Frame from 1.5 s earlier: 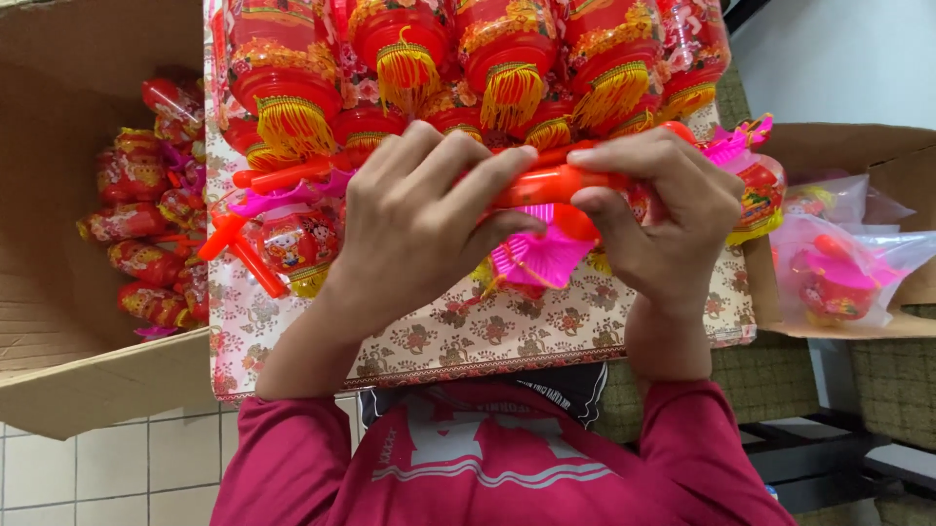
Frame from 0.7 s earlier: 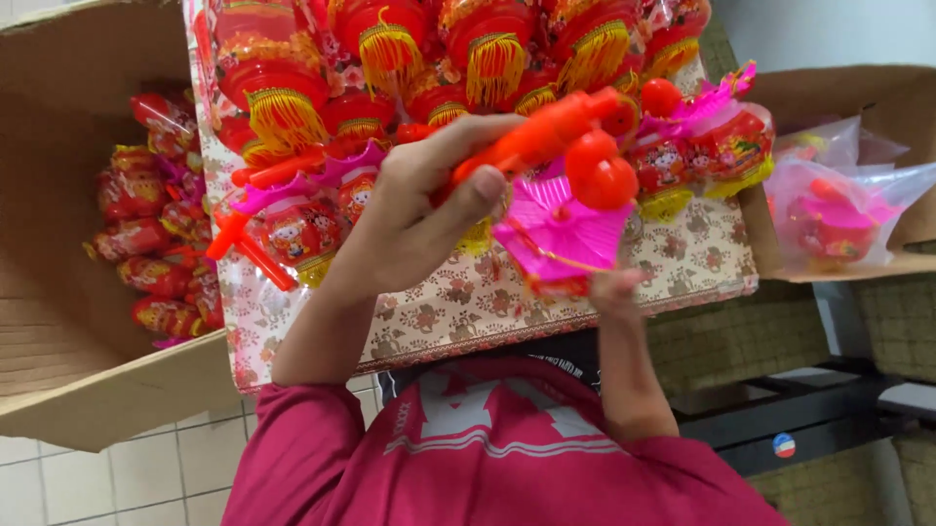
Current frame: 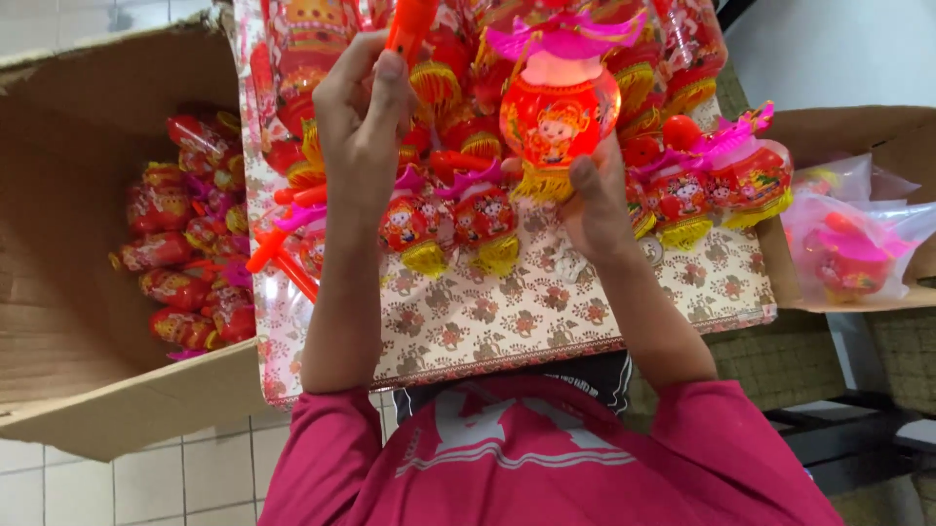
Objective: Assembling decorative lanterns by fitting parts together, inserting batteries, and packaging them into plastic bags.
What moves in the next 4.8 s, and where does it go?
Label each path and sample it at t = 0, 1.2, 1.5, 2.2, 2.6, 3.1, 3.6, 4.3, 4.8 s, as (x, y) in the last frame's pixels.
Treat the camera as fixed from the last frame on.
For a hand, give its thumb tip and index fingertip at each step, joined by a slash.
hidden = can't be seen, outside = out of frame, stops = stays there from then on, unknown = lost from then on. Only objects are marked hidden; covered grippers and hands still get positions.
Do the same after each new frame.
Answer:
small red lantern with pink roof: (559, 114) (592, 284) (581, 255) (566, 252) (550, 244) (572, 251) (569, 268) (574, 252) (577, 227)
orange-red plastic handle tube: (409, 26) (502, 221) (503, 210) (528, 176) (546, 187) (560, 185) (562, 202) (564, 190) (537, 157)
left hand: (393, 60)/(421, 67) (493, 233)/(482, 225) (499, 228)/(483, 207) (521, 183)/(505, 175) (545, 200)/(550, 157) (561, 199)/(559, 168) (565, 222)/(567, 184) (563, 203)/(581, 169) (531, 160)/(552, 139)
right hand: (579, 161)/(572, 87) (597, 333)/(607, 257) (592, 296)/(608, 219) (526, 185)/(528, 187) (538, 198)/(535, 173) (568, 200)/(584, 172) (568, 214)/(577, 184) (579, 201)/(584, 175) (608, 198)/(628, 166)

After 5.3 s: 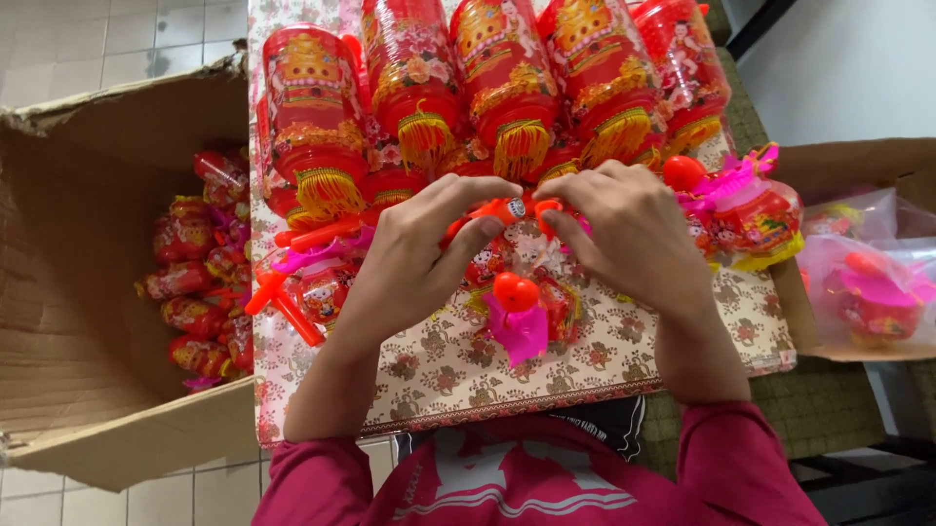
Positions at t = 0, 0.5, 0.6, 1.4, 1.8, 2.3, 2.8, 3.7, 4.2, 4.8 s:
small red lantern with pink roof: (534, 316) (530, 336) (528, 335) (532, 343) (532, 343) (532, 343) (532, 343) (532, 343) (526, 357) (546, 352)
orange-red plastic handle tube: (486, 218) (467, 225) (453, 225) (520, 296) (530, 263) (581, 285) (589, 260) (392, 301) (240, 333) (243, 340)
blue and white battery: (515, 210) (499, 218) (485, 215) (650, 267) (722, 289) (661, 291) (653, 301) stops
left hand: (500, 218)/(515, 194) (486, 229)/(482, 209) (475, 235)/(472, 208) (538, 328)/(526, 287) (547, 279)/(540, 244) (601, 307)/(590, 271) (599, 330)/(597, 331) unknown
right hand: (543, 215)/(540, 189) (544, 246)/(530, 235) (537, 256)/(525, 245) (541, 312)/(551, 287) (733, 298)/(757, 290) (658, 315)/(661, 301) (628, 337)/(604, 337) (657, 314)/(671, 287) (507, 409)/(509, 334) (564, 367)/(554, 305)

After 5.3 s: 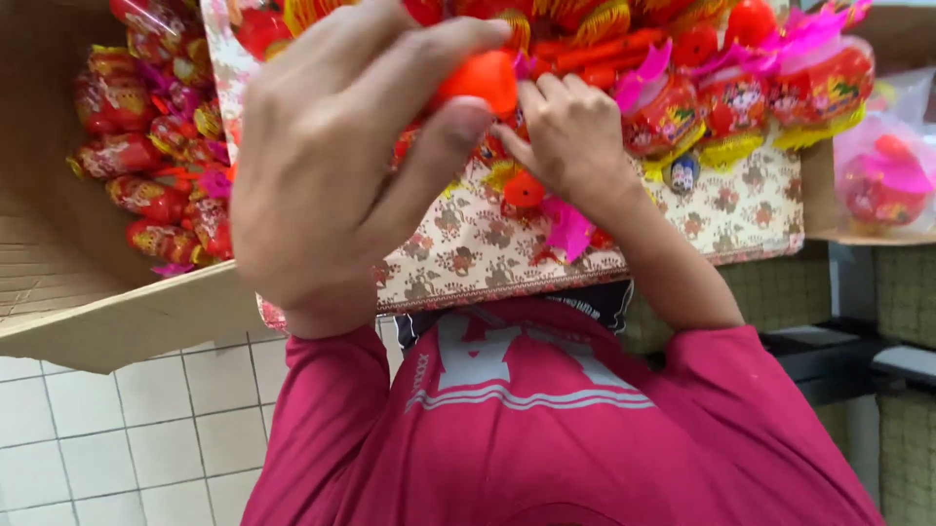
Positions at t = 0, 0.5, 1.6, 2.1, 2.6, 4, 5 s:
small red lantern with pink roof: (576, 226) (596, 185) (645, 178) (657, 151) (680, 153) (721, 140) (818, 106)
orange-red plastic handle tube: (477, 83) (512, 98) (564, 105) (579, 112) (594, 106) (635, 118) (675, 117)
left hand: (475, 96)/(497, 29) (528, 124)/(508, 80) (546, 130)/(543, 94) (565, 110)/(549, 106) (597, 133)/(572, 88) (632, 127)/(644, 75) (671, 72)/(670, 88)
right hand: (494, 134)/(526, 93) (534, 137)/(544, 86) (580, 112)/(571, 90) (584, 119)/(593, 101) (623, 123)/(626, 91) (683, 154)/(677, 117) (714, 146)/(688, 129)

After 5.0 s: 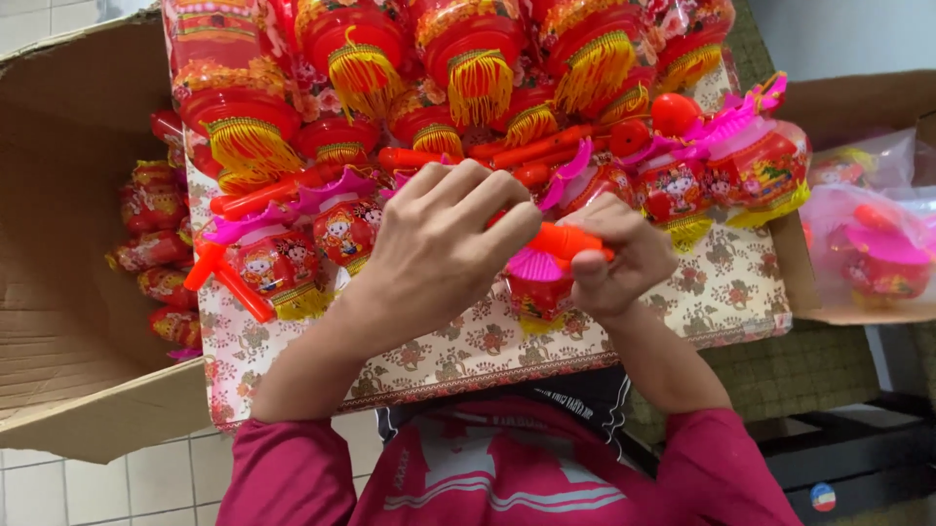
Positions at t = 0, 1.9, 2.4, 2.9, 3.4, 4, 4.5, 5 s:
small red lantern with pink roof: (541, 285) hidden (409, 145) (398, 175) (507, 173) (486, 156) (482, 149) (566, 186)
orange-red plastic handle tube: (544, 238) hidden hidden (261, 158) (413, 131) (386, 120) (382, 134) (456, 197)
crumpled white tissue: hidden (491, 228) (504, 237) (501, 260) (585, 276) (621, 247) (486, 238) hidden
right hand: (587, 266)/(580, 241) (528, 213)/(504, 205) (498, 265)/(506, 238) (497, 275)/(504, 246) (571, 249)/(557, 259) (711, 209)/(645, 250) (487, 247)/(569, 152) (685, 202)/(681, 144)

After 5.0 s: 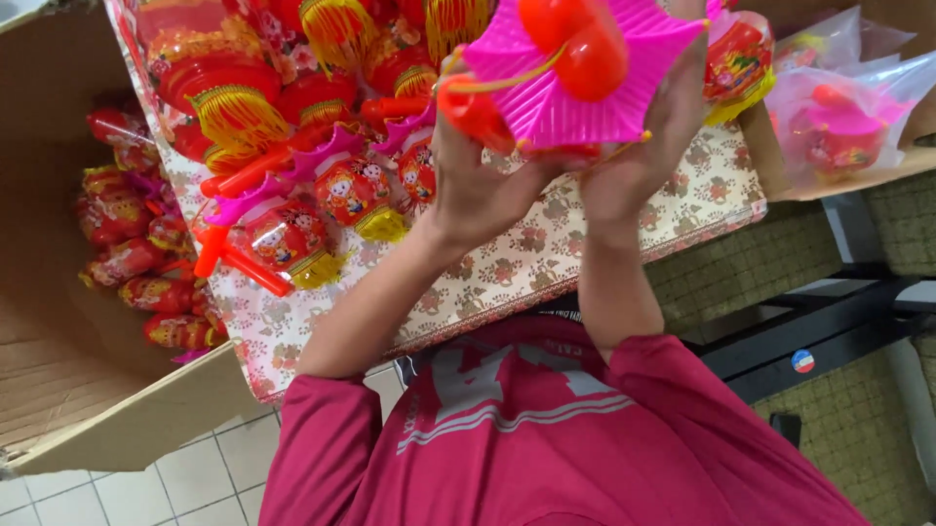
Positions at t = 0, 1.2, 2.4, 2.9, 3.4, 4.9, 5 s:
small red lantern with pink roof: (573, 88) (551, 70) (567, 85) (575, 97) (536, 89) (639, 120) (642, 127)
orange-red plastic handle tube: (475, 114) (410, 44) (422, 34) (414, 41) hidden (490, 77) (503, 87)
crumpled white tissue: hidden (643, 38) (690, 19) (652, 57) (620, 89) hidden hidden
left hand: (581, 153)/(507, 67) (485, 117)/(473, 35) (540, 173)/(489, 57) (519, 157)/(468, 56) (484, 125)/(473, 46) (563, 183)/(542, 99) (571, 188)/(553, 104)
right hand: (681, 85)/(672, 30) (559, 158)/(612, 30) (629, 142)/(656, 52) (652, 129)/(672, 2) (648, 138)/(638, 21) (690, 149)/(658, 94) (687, 146)/(651, 98)

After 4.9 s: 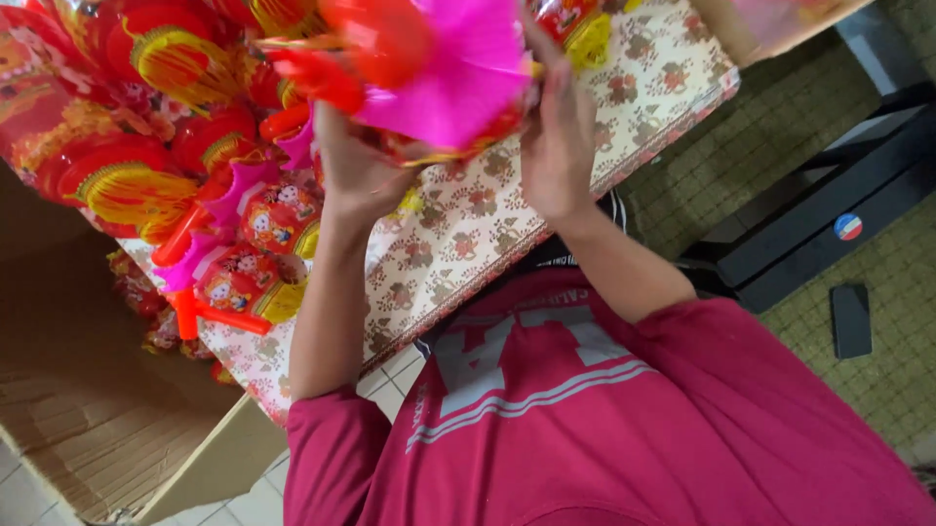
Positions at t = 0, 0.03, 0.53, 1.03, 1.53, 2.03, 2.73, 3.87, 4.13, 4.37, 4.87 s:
small red lantern with pink roof: (446, 80) (460, 84) (249, 51) (319, 77) (588, 49) outside outside outside stops
orange-red plastic handle tube: (314, 76) (337, 80) (182, 90) (201, 51) (499, 32) outside outside hidden hidden hidden hidden
crumpled white tissue: hidden hidden (451, 97) (427, 155) (429, 158) stops
small red lantern with pink roof: hidden hidden (352, 163) (352, 163) (352, 163) (352, 163) (352, 163) (352, 163) (352, 163) (349, 166) (423, 96)
left hand: (445, 157)/(389, 74) (461, 158)/(403, 75) (254, 70)/(122, 76) (288, 79)/(158, 29) (516, 77)/(509, 60) outside outside (398, 167)/(377, 109) (277, 142)/(251, 178) (224, 141)/(184, 162) (275, 133)/(220, 129)
right hand: (559, 75)/(513, 17) (558, 70)/(513, 23) (457, 112)/(448, 84) (443, 123)/(439, 88) (612, 103)/(694, 5) outside outside (448, 157)/(444, 132) (356, 223)/(322, 141) (354, 207)/(324, 138) (429, 69)/(398, 42)

